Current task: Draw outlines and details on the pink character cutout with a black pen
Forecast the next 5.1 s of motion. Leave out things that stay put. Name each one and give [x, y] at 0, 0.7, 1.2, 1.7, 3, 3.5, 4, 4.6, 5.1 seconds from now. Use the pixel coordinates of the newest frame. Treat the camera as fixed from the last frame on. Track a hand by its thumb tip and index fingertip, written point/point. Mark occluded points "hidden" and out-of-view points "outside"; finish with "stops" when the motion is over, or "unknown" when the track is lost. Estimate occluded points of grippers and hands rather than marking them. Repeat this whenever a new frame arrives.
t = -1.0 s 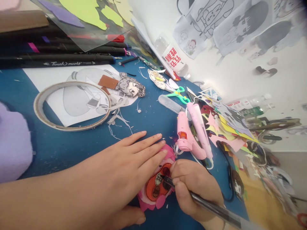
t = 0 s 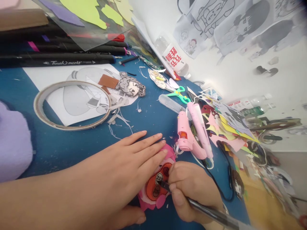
black pen: [207, 211] [209, 209] [208, 208] [210, 206] hidden [215, 206] [242, 218] outside outside
pink character cutout: [157, 180] [158, 180] [158, 180] [158, 180] [158, 180] [158, 180] [155, 175] [153, 169] [151, 159]
left hand: [150, 216]/[169, 158] [149, 216]/[168, 157] [150, 217]/[169, 156] [149, 216]/[168, 157] [139, 218]/[168, 157] [144, 215]/[169, 156] [138, 221]/[166, 152] [129, 187]/[165, 147] [131, 177]/[156, 133]
right hand: [172, 184]/[172, 202] [176, 181]/[175, 201] [173, 175]/[170, 198] [177, 173]/[171, 197] unknown

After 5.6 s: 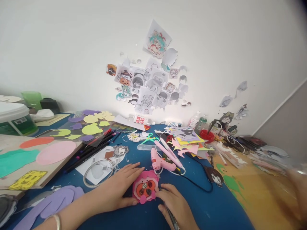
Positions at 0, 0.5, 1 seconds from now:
black pen: [184, 210] [185, 207] [177, 181]
pink character cutout: [145, 187] [145, 187] [144, 198]
left hand: [137, 204]/[145, 171] [137, 206]/[144, 171] [131, 178]/[142, 172]

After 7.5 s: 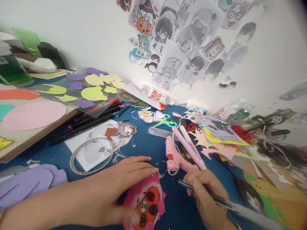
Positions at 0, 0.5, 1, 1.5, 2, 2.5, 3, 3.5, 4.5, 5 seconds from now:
black pen: [220, 201] [221, 207] [205, 219] [186, 215] [181, 216] [181, 216] [180, 215] [179, 212] [181, 209] [181, 207]
pink character cutout: [144, 204] [144, 207] [152, 197] stops
left hand: [134, 218]/[157, 173] outside/[162, 174] outside/[160, 168] outside/[161, 170] outside/[162, 172] outside/[161, 174] outside/[161, 175] outside/[161, 175] outside/[160, 174] outside/[160, 174]
right hand: [191, 176]/[196, 193] [192, 179]/[194, 197] [184, 205]/[180, 198] [165, 200]/[163, 216] [162, 203]/[161, 217] [163, 204]/[160, 218] [163, 203]/[159, 215] [164, 202]/[158, 213] [165, 195]/[159, 206] [166, 190]/[160, 204]

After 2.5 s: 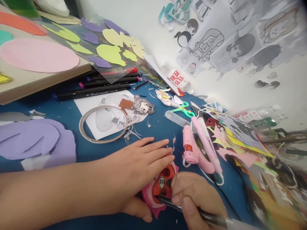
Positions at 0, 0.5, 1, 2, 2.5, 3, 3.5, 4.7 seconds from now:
black pen: [205, 217] [204, 215] [205, 213] [206, 209] [206, 206] [205, 214] [205, 216] [208, 217]
left hand: [148, 224]/[172, 161] [150, 225]/[171, 162] [150, 222]/[172, 162] [145, 223]/[171, 161] [145, 223]/[171, 161] [140, 223]/[170, 162] [139, 223]/[171, 162] [151, 219]/[171, 162]
right hand: [180, 196]/[176, 210] [180, 194]/[177, 207] [182, 194]/[176, 205] [183, 187]/[177, 197] [185, 182]/[178, 195] [179, 192]/[177, 209] [179, 194]/[176, 210] [180, 193]/[182, 212]

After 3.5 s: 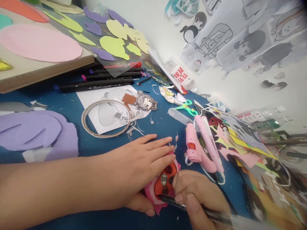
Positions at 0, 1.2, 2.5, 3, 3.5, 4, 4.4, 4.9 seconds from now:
black pen: [209, 215] [212, 216] [217, 217] [228, 213] [261, 215] [269, 224] [271, 224] outside
pink character cutout: [163, 180] [163, 180] [163, 181] [163, 181] [161, 179] [160, 176] [159, 172] [167, 170]
left hand: [139, 218]/[173, 160] [152, 215]/[173, 160] [148, 217]/[173, 159] [153, 214]/[172, 160] [144, 199]/[178, 157] [141, 216]/[170, 152] [136, 207]/[168, 147] [154, 193]/[173, 151]
right hand: [182, 192]/[180, 207] [184, 191]/[185, 209] [198, 194]/[190, 214] [213, 194]/[195, 205] unknown

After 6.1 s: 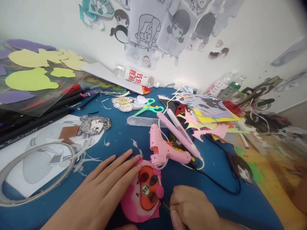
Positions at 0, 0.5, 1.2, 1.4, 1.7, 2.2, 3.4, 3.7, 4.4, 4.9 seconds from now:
black pen: [169, 209] [168, 208] [167, 211] [166, 212] [166, 213] [165, 213] [169, 209] [198, 213] [202, 220] [206, 218]
pink character cutout: [143, 191] [144, 191] [144, 191] [143, 191] [144, 191] [144, 191] [144, 191] [143, 188] [135, 181] [135, 182]
left hand: [127, 214]/[140, 169] [126, 215]/[139, 170] [129, 214]/[139, 169] [129, 215]/[139, 169] [131, 214]/[141, 169] [131, 213]/[141, 171] [131, 213]/[140, 170] [127, 209]/[134, 166] [124, 203]/[133, 152] [126, 228]/[140, 150]
right hand: [176, 209]/outside [177, 207]/outside [179, 211]/outside [180, 213]/outside [174, 210]/outside [173, 211]/outside [179, 206]/outside [196, 199]/[192, 214] [188, 224]/[169, 197] [181, 205]/[168, 190]

